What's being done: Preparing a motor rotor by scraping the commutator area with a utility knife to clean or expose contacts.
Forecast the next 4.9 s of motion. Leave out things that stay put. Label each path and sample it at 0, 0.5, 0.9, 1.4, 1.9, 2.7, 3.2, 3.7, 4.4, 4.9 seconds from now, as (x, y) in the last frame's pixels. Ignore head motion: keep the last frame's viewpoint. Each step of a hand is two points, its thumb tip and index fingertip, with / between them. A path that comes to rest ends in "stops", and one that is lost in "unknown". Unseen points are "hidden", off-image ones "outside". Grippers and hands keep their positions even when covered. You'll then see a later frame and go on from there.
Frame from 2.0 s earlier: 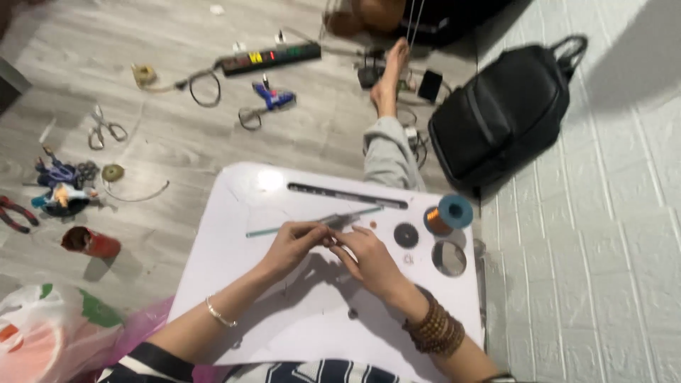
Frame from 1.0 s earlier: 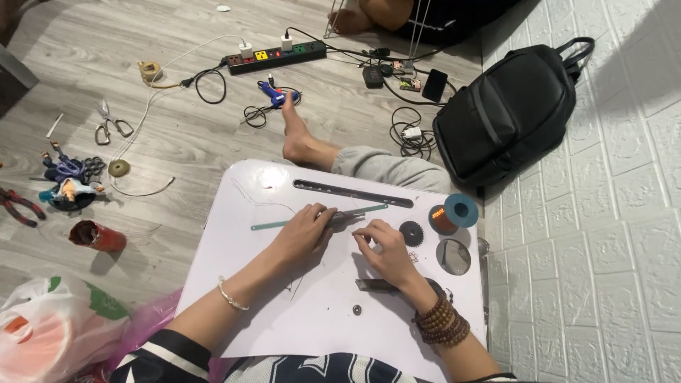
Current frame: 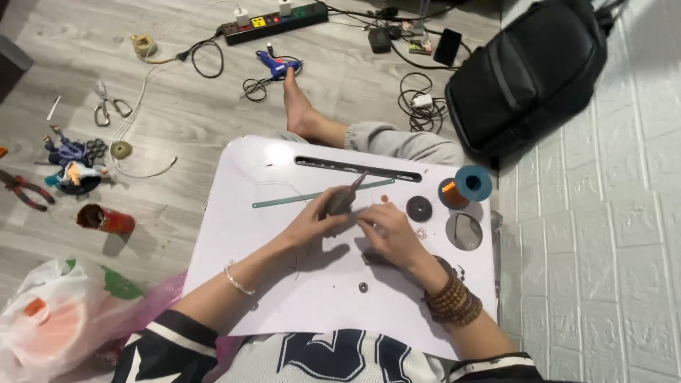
left hand: (354, 224)/(355, 189) (339, 204)/(350, 189) (341, 212)/(347, 190) (341, 212)/(344, 186) (344, 214)/(347, 186) (347, 214)/(351, 192) (348, 215)/(350, 193) (349, 214)/(351, 192) (345, 213)/(352, 194) (343, 214)/(350, 197)

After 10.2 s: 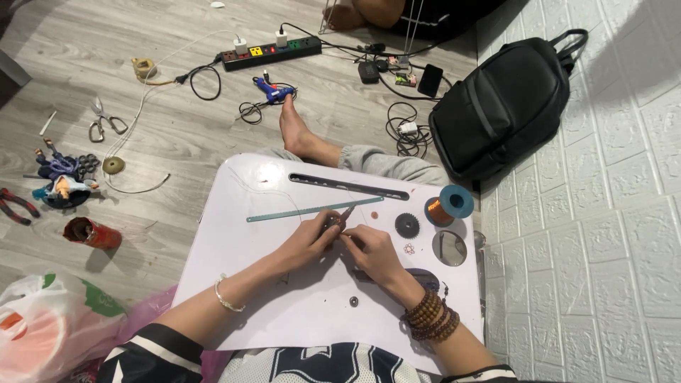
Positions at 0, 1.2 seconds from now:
right hand: (342, 235)/(341, 236) (450, 202)/(444, 173)

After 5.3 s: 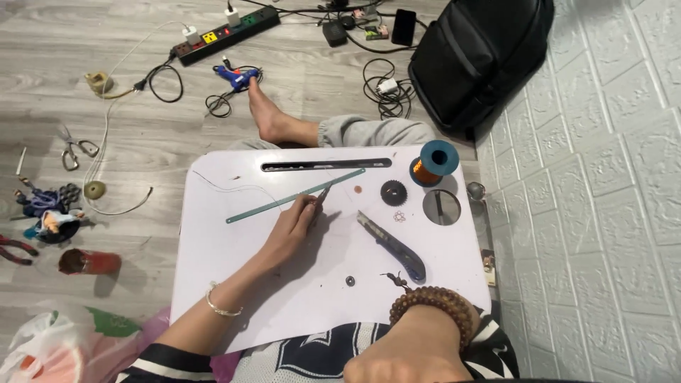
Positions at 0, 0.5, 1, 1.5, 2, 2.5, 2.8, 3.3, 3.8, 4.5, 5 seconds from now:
motor rotor with copper windings: (314, 207) (314, 206) (298, 209) (308, 216) (317, 222) (302, 213) (305, 219) (326, 213) (334, 224) (331, 230) (330, 232)
left hand: (312, 206)/(317, 212) (311, 205)/(317, 212) (288, 197)/(308, 192) (300, 208)/(316, 206) (315, 221)/(331, 214) (294, 204)/(308, 193) (297, 211)/(309, 195) (313, 210)/(316, 194) (324, 232)/(323, 213) (332, 242)/(328, 225) (334, 244)/(329, 223)

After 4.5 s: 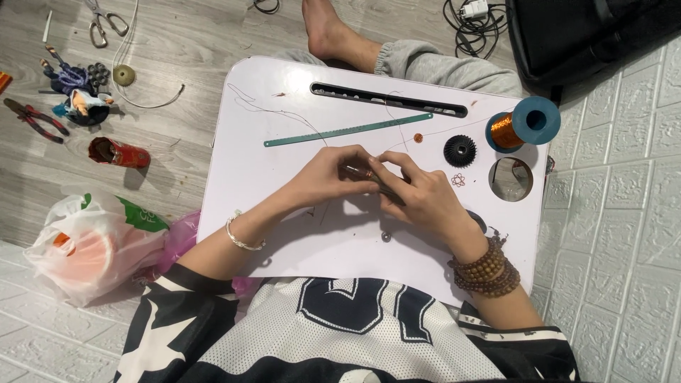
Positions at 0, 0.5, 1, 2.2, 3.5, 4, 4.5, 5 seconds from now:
motor rotor with copper windings: (381, 179) (379, 180) (387, 183) (390, 180) (395, 186) (394, 180) (392, 175) (393, 175)
right hand: (385, 191)/(372, 160) (384, 193)/(371, 160) (385, 197)/(378, 160) (385, 196)/(382, 154) (397, 202)/(389, 154) (397, 194)/(390, 167) (395, 190)/(393, 146) (394, 189)/(397, 151)

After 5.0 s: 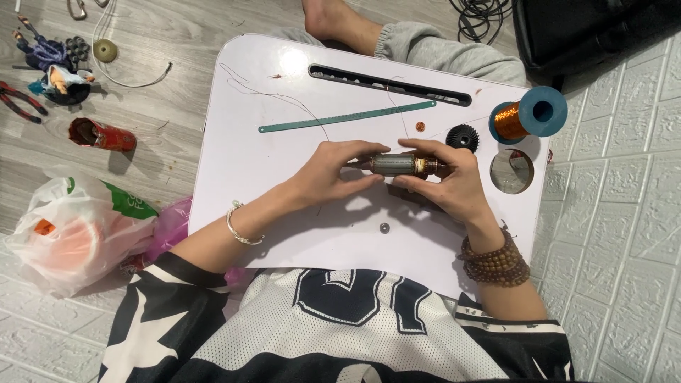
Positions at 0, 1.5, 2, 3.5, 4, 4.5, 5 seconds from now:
motor rotor with copper windings: (396, 165) (393, 165) (396, 169) (375, 111) (348, 81) (323, 54) (378, 92)
teal spool of copper wire: (528, 116) (528, 116) (528, 116) (508, 118) (512, 121) (532, 111) (538, 118)
left hand: (380, 179)/(387, 148) (380, 180)/(384, 153) (383, 179)/(393, 150) (353, 132)/(369, 88) (336, 106)/(342, 63) (306, 86)/(308, 35) (356, 122)/(374, 60)
right hand: (397, 180)/(401, 141) (397, 180)/(398, 146) (398, 184)/(399, 147) (499, 121)/(518, 117) (538, 138)/(528, 124) (549, 114)/(551, 109) (536, 123)/(565, 86)

